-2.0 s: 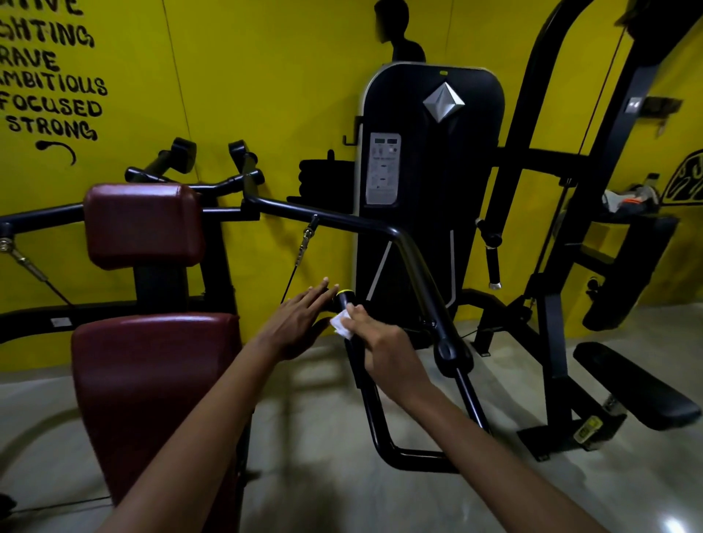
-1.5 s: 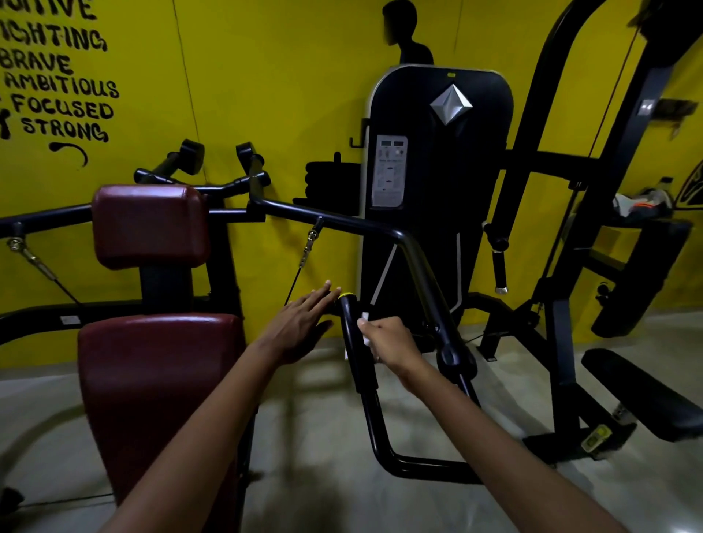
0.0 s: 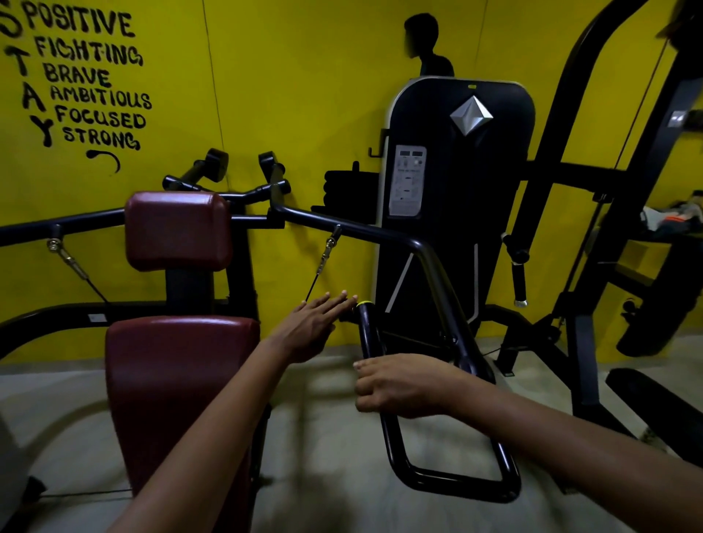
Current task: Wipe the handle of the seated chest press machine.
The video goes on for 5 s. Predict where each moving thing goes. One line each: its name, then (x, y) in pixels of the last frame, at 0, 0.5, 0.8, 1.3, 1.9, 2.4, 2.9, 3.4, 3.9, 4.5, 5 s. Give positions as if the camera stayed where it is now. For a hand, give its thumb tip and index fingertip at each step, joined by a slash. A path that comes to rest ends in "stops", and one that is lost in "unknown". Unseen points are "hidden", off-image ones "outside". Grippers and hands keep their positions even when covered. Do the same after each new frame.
white cleaning wipe: (367, 300) (371, 295) (388, 274) (385, 286) (378, 303) (372, 316) (404, 329) (425, 329) (378, 316) (354, 310) (370, 306)
left hand: (333, 322)/(354, 292) (337, 323)/(342, 290) (348, 309)/(334, 286) (411, 326)/(363, 298) (398, 326)/(358, 297) (402, 326)/(347, 315) (374, 339)/(346, 321) (376, 338)/(349, 320) (372, 339)/(347, 319) (373, 337)/(348, 319) (397, 326)/(348, 325)
right hand: (375, 390)/(373, 398) (391, 295)/(367, 285) (404, 274)/(385, 270) (398, 277)/(384, 282) (355, 303)/(328, 304) (387, 311)/(367, 311) (413, 325)/(406, 334) (438, 331)/(431, 342) (387, 322)/(379, 323) (370, 312)/(344, 304) (380, 313)/(376, 321)

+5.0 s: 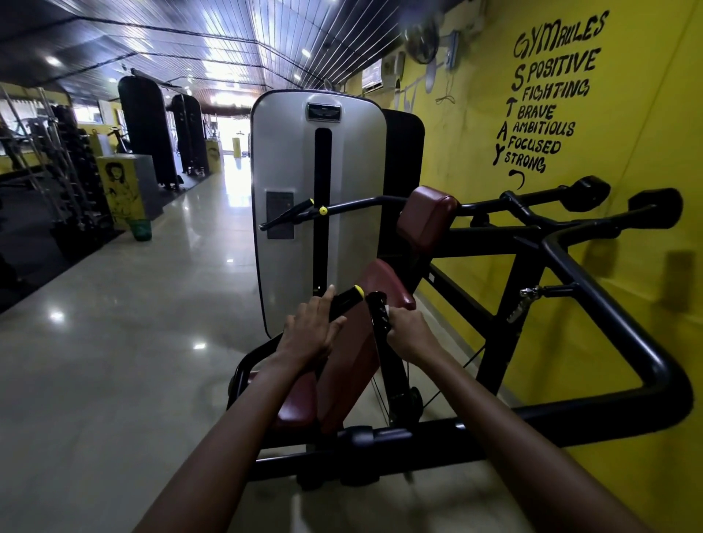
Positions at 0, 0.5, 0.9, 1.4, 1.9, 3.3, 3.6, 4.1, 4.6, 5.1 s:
white cleaning wipe: (389, 312) (398, 340) (413, 379) (390, 316) (378, 295) (377, 321) (375, 291) (385, 309) (397, 331) (408, 352)
left hand: (346, 316)/(331, 285) (345, 324)/(326, 290) (345, 330)/(323, 293) (348, 333)/(323, 292) (342, 335)/(324, 293) stops
right hand: (397, 329)/(385, 329) (404, 355)/(398, 357) (405, 361)/(400, 359) (399, 323)/(395, 326) (374, 317)/(360, 307) (382, 343)/(365, 341) (382, 320)/(359, 302) (371, 296)/(372, 299) (381, 289)/(378, 311) (395, 342)/(393, 356)

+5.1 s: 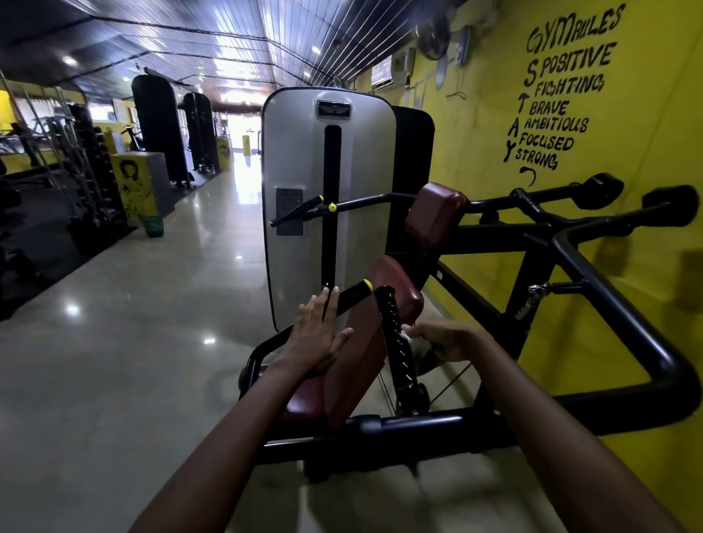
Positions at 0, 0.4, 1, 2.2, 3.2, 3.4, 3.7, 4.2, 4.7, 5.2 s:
white cleaning wipe: (415, 345) (427, 347) (333, 259) (242, 209) (277, 205) (294, 202) (307, 199) (313, 194) (316, 195) (304, 207)
left hand: (351, 329)/(334, 287) (348, 326)/(335, 289) (273, 288)/(272, 272) (177, 218)/(182, 216) (242, 203)/(249, 204) (261, 203)/(269, 204) (285, 200)/(293, 200) (309, 206)/(317, 202) (312, 212)/(322, 206) (313, 212)/(322, 207)
right hand: (402, 335)/(400, 349) (409, 327)/(418, 336) (348, 258)/(343, 263) (244, 204)/(241, 199) (278, 199)/(280, 200) (294, 196)/(296, 197) (308, 194)/(310, 195) (314, 192)/(317, 190) (314, 196)/(316, 195) (298, 214)/(301, 211)

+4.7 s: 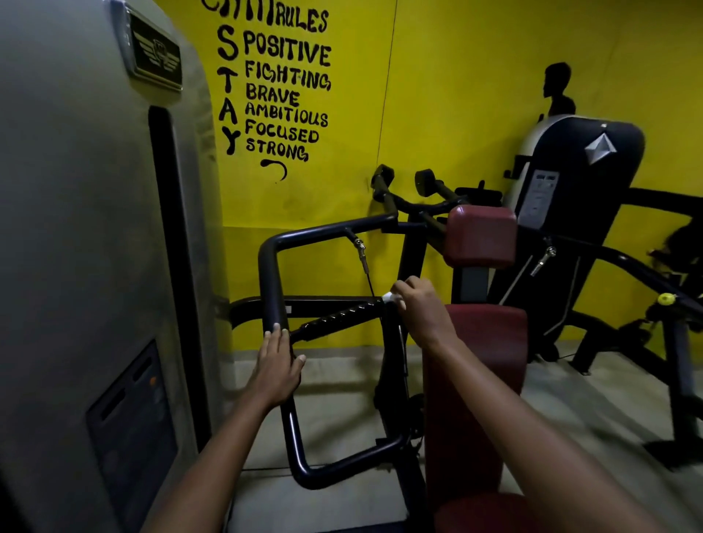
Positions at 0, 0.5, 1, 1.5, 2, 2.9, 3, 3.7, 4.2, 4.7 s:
white cleaning wipe: (390, 298) (385, 341) (386, 350) (387, 298) (390, 295) (408, 348) (404, 320) (387, 301) hidden hidden
right hand: (399, 301)/(395, 296) (400, 361)/(384, 354) (396, 359)/(388, 358) (388, 297)/(389, 297) (396, 301)/(393, 296) (412, 347)/(410, 342) (405, 321)/(406, 322) (375, 339)/(380, 339) (371, 382)/(395, 380) (365, 321)/(375, 319)

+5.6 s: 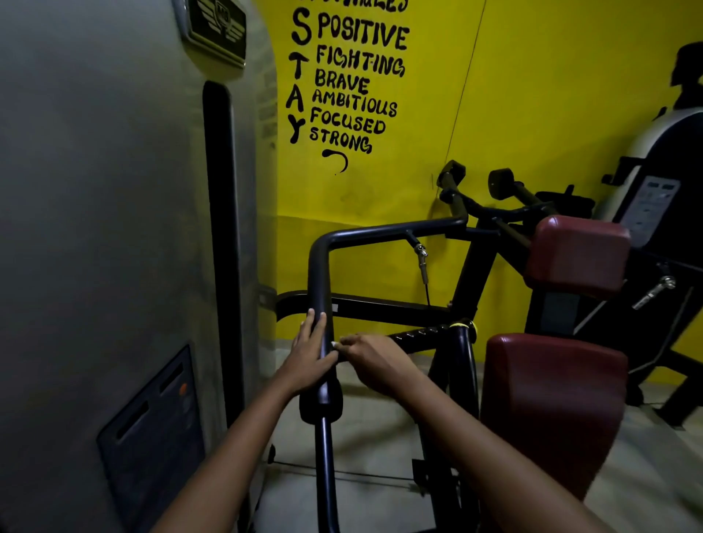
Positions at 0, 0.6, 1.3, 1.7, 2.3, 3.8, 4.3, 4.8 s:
white cleaning wipe: hidden hidden (400, 336) hidden hidden (436, 326) (395, 337) (419, 329)
left hand: (339, 350)/(321, 310) (335, 338)/(331, 305) stops
right hand: (348, 350)/(339, 343) (430, 322)/(429, 320) (376, 367)/(375, 357) (358, 351)/(351, 337) (416, 322)/(419, 328) (417, 380)/(433, 338) (374, 390)/(378, 344) (403, 336)/(399, 347)

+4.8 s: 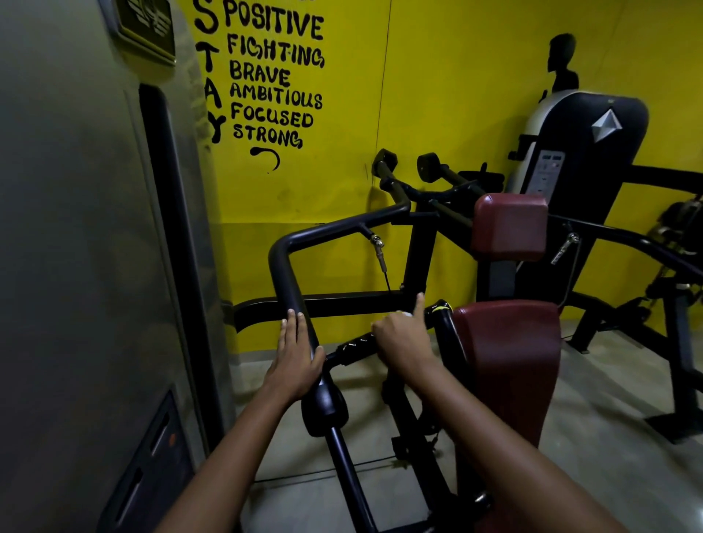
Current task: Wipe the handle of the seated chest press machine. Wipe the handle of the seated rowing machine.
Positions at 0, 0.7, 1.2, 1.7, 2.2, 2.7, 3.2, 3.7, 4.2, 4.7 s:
white cleaning wipe: (400, 319) (427, 303) (438, 300) (407, 327) outside hidden hidden hidden hidden hidden
left hand: (321, 343)/(298, 312) (319, 342)/(297, 311) (320, 344)/(300, 315) (337, 379)/(321, 355) outside unknown
right hand: (390, 329)/(387, 340) (441, 290)/(441, 289) (450, 294)/(459, 297) (421, 323)/(409, 313) outside unknown

